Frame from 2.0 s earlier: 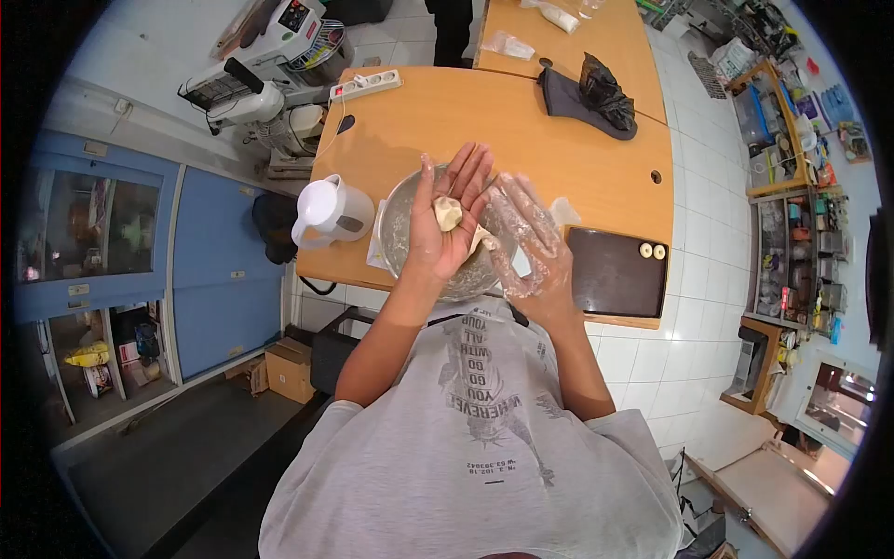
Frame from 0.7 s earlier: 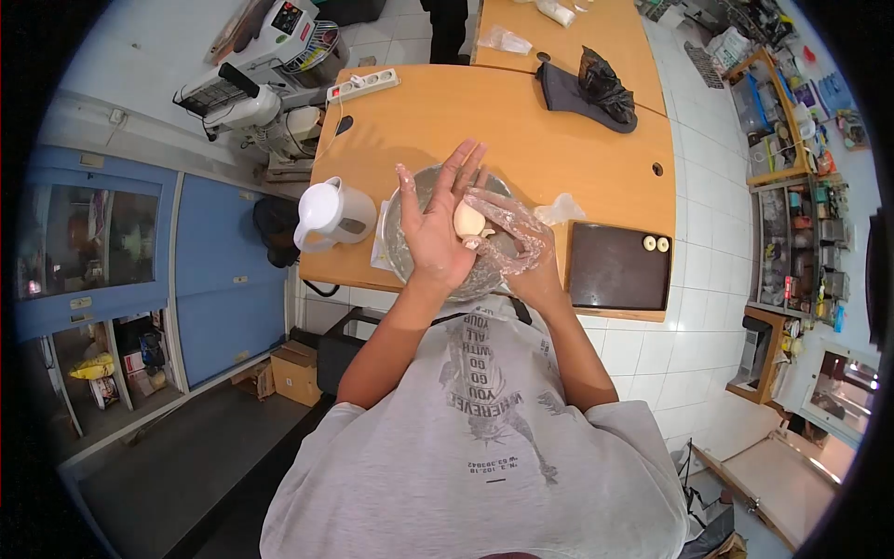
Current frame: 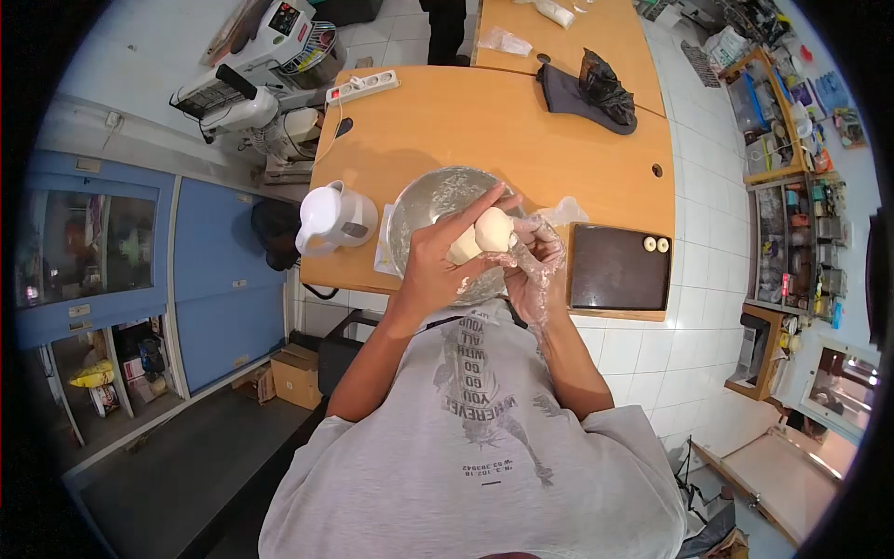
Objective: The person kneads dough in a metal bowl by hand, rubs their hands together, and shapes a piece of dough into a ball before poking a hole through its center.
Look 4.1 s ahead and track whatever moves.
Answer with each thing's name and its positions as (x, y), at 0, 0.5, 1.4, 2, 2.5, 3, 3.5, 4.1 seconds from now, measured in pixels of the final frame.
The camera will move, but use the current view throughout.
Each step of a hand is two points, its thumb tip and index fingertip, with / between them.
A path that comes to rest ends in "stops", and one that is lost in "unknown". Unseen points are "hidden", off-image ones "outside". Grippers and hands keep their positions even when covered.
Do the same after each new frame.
small pale dough ball: (493, 231) (454, 223) (464, 216) (484, 233) (478, 232) (471, 232) (448, 242) hidden
left hand: (507, 253)/(498, 182) (466, 233)/(468, 206) (491, 234)/(479, 196) (476, 233)/(481, 195) (479, 247)/(475, 198) (471, 225)/(484, 206) (418, 183)/(476, 166) (424, 182)/(464, 129)
right hand: (508, 241)/(509, 226) (494, 242)/(473, 242) (484, 249)/(491, 219) (481, 247)/(487, 206) (495, 228)/(483, 210) (492, 227)/(480, 215) (492, 241)/(503, 202) (442, 232)/(449, 154)

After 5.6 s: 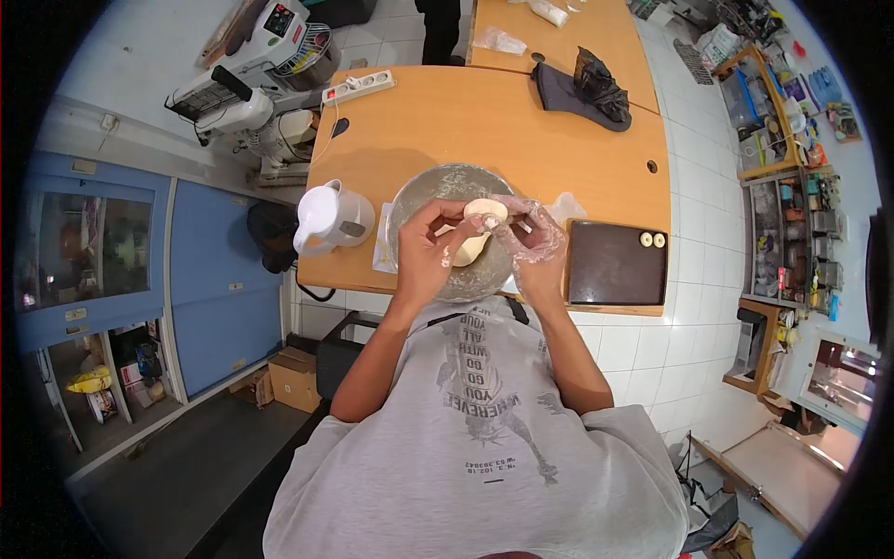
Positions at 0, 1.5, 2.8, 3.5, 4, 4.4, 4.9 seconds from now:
small pale dough ball: (485, 214) (450, 210) (476, 225) (491, 218) (482, 223) (475, 222) (458, 216)
left hand: (478, 220)/(476, 205) (453, 213)/(462, 188) (471, 226)/(479, 210) (477, 240)/(486, 208) (501, 242)/(491, 191) (496, 238)/(490, 191) (486, 223)/(474, 187)
right hand: (489, 224)/(497, 196) (483, 245)/(484, 198) (489, 249)/(482, 211) (502, 224)/(508, 212) (498, 230)/(501, 218) (494, 229)/(494, 215) (485, 235)/(478, 219)

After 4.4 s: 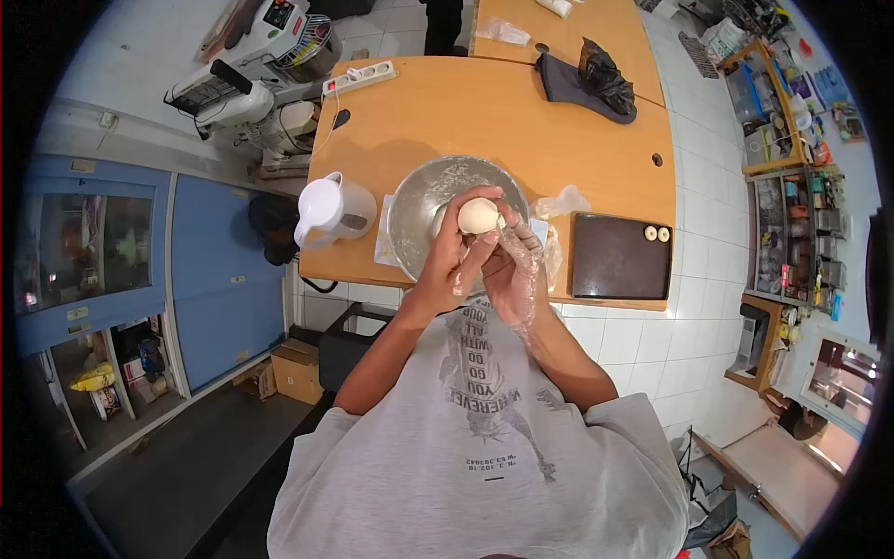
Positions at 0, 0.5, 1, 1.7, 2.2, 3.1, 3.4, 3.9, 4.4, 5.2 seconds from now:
small pale dough ball: (478, 217) (460, 212) (476, 217) (498, 213) (498, 221) (489, 238) (486, 220) (479, 227) (478, 229) (485, 235)
left hand: (499, 234)/(493, 186) (489, 218)/(476, 181) (480, 230)/(466, 162) (487, 227)/(484, 193) (490, 241)/(499, 196) (483, 246)/(498, 220) (490, 231)/(487, 188) (469, 222)/(480, 197) (469, 228)/(486, 203) (468, 213)/(496, 225)
right hand: (497, 223)/(497, 210) (488, 230)/(480, 214) (489, 232)/(493, 196) (512, 221)/(514, 192) (520, 211)/(505, 202) (511, 220)/(488, 215) (512, 212)/(496, 204) (509, 244)/(500, 206) (511, 242)/(499, 221) (509, 251)/(503, 222)

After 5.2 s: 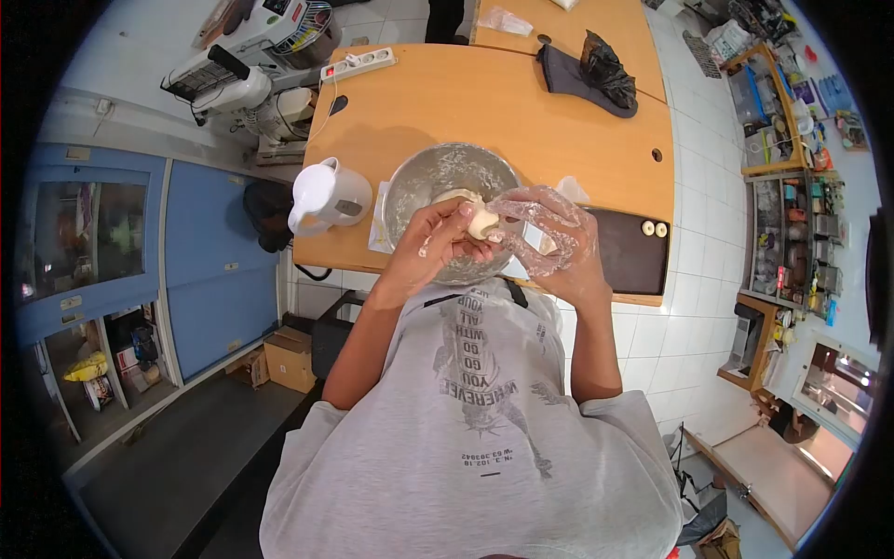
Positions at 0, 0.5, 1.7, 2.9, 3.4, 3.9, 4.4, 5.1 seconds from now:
left hand: (465, 200)/(494, 213) (469, 200)/(492, 213) (466, 225)/(473, 192) (473, 225)/(486, 210) (474, 223)/(477, 193) (465, 220)/(479, 209) (471, 222)/(476, 194) (464, 211)/(478, 213)

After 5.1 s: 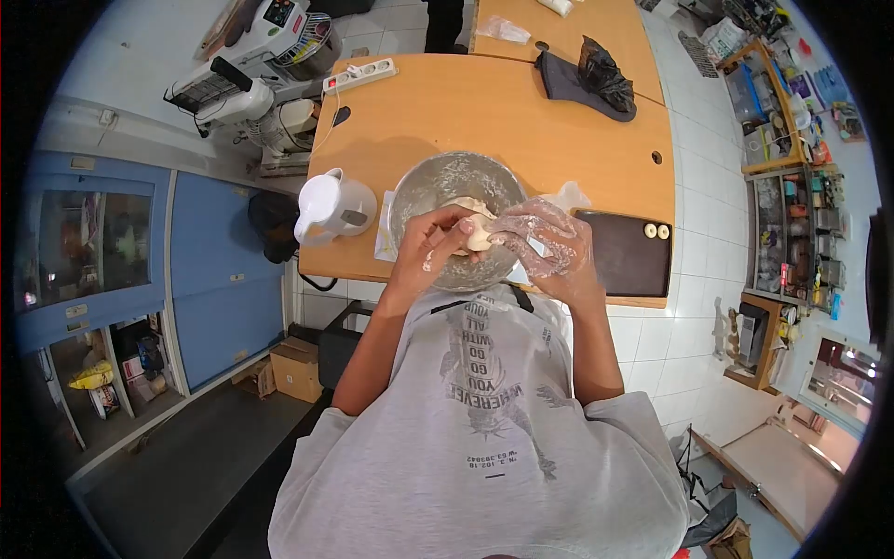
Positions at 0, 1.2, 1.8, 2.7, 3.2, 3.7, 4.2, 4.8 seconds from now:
left hand: (469, 217)/(483, 219) (472, 213)/(492, 241) (461, 214)/(477, 204) (459, 222)/(468, 195) (463, 231)/(471, 197) (471, 240)/(468, 195) (469, 227)/(470, 197) (436, 179)/(498, 169)
right hand: (510, 243)/(499, 220) (509, 248)/(500, 231) (505, 229)/(501, 206) (499, 239)/(493, 215) (497, 235)/(496, 209) (498, 239)/(496, 218) (500, 235)/(495, 215) (461, 255)/(465, 228)

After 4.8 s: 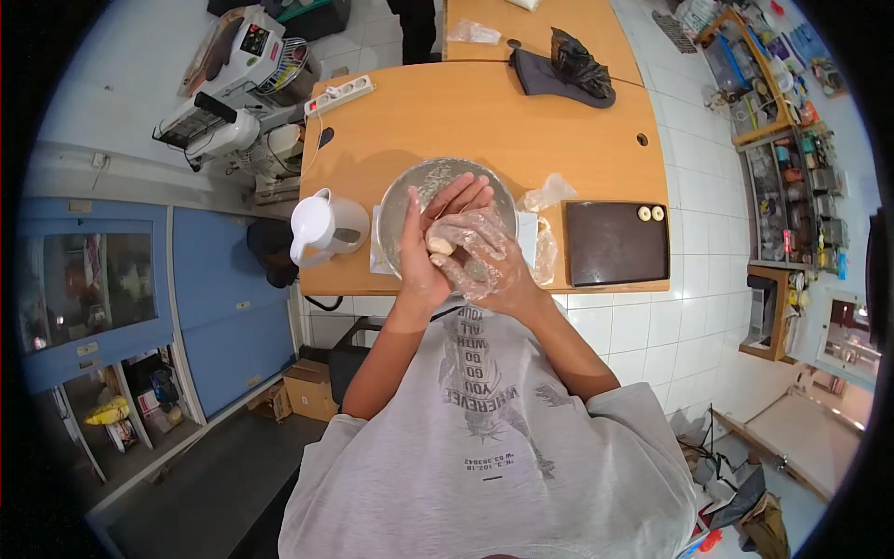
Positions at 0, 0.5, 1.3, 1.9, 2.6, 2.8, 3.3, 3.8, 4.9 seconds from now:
left hand: (408, 188)/(469, 170) (462, 207)/(489, 173) (346, 201)/(386, 168) (297, 212)/(326, 171) (307, 241)/(341, 215) (308, 214)/(349, 193) (303, 198)/(353, 172) (363, 217)/(398, 200) (447, 219)/(483, 195)
right hand: (443, 258)/(441, 232) (497, 217)/(488, 165) (348, 211)/(351, 156) (301, 210)/(308, 167) (296, 214)/(300, 177) (273, 230)/(278, 189) (300, 225)/(300, 186) (347, 216)/(357, 174) (467, 216)/(467, 171)

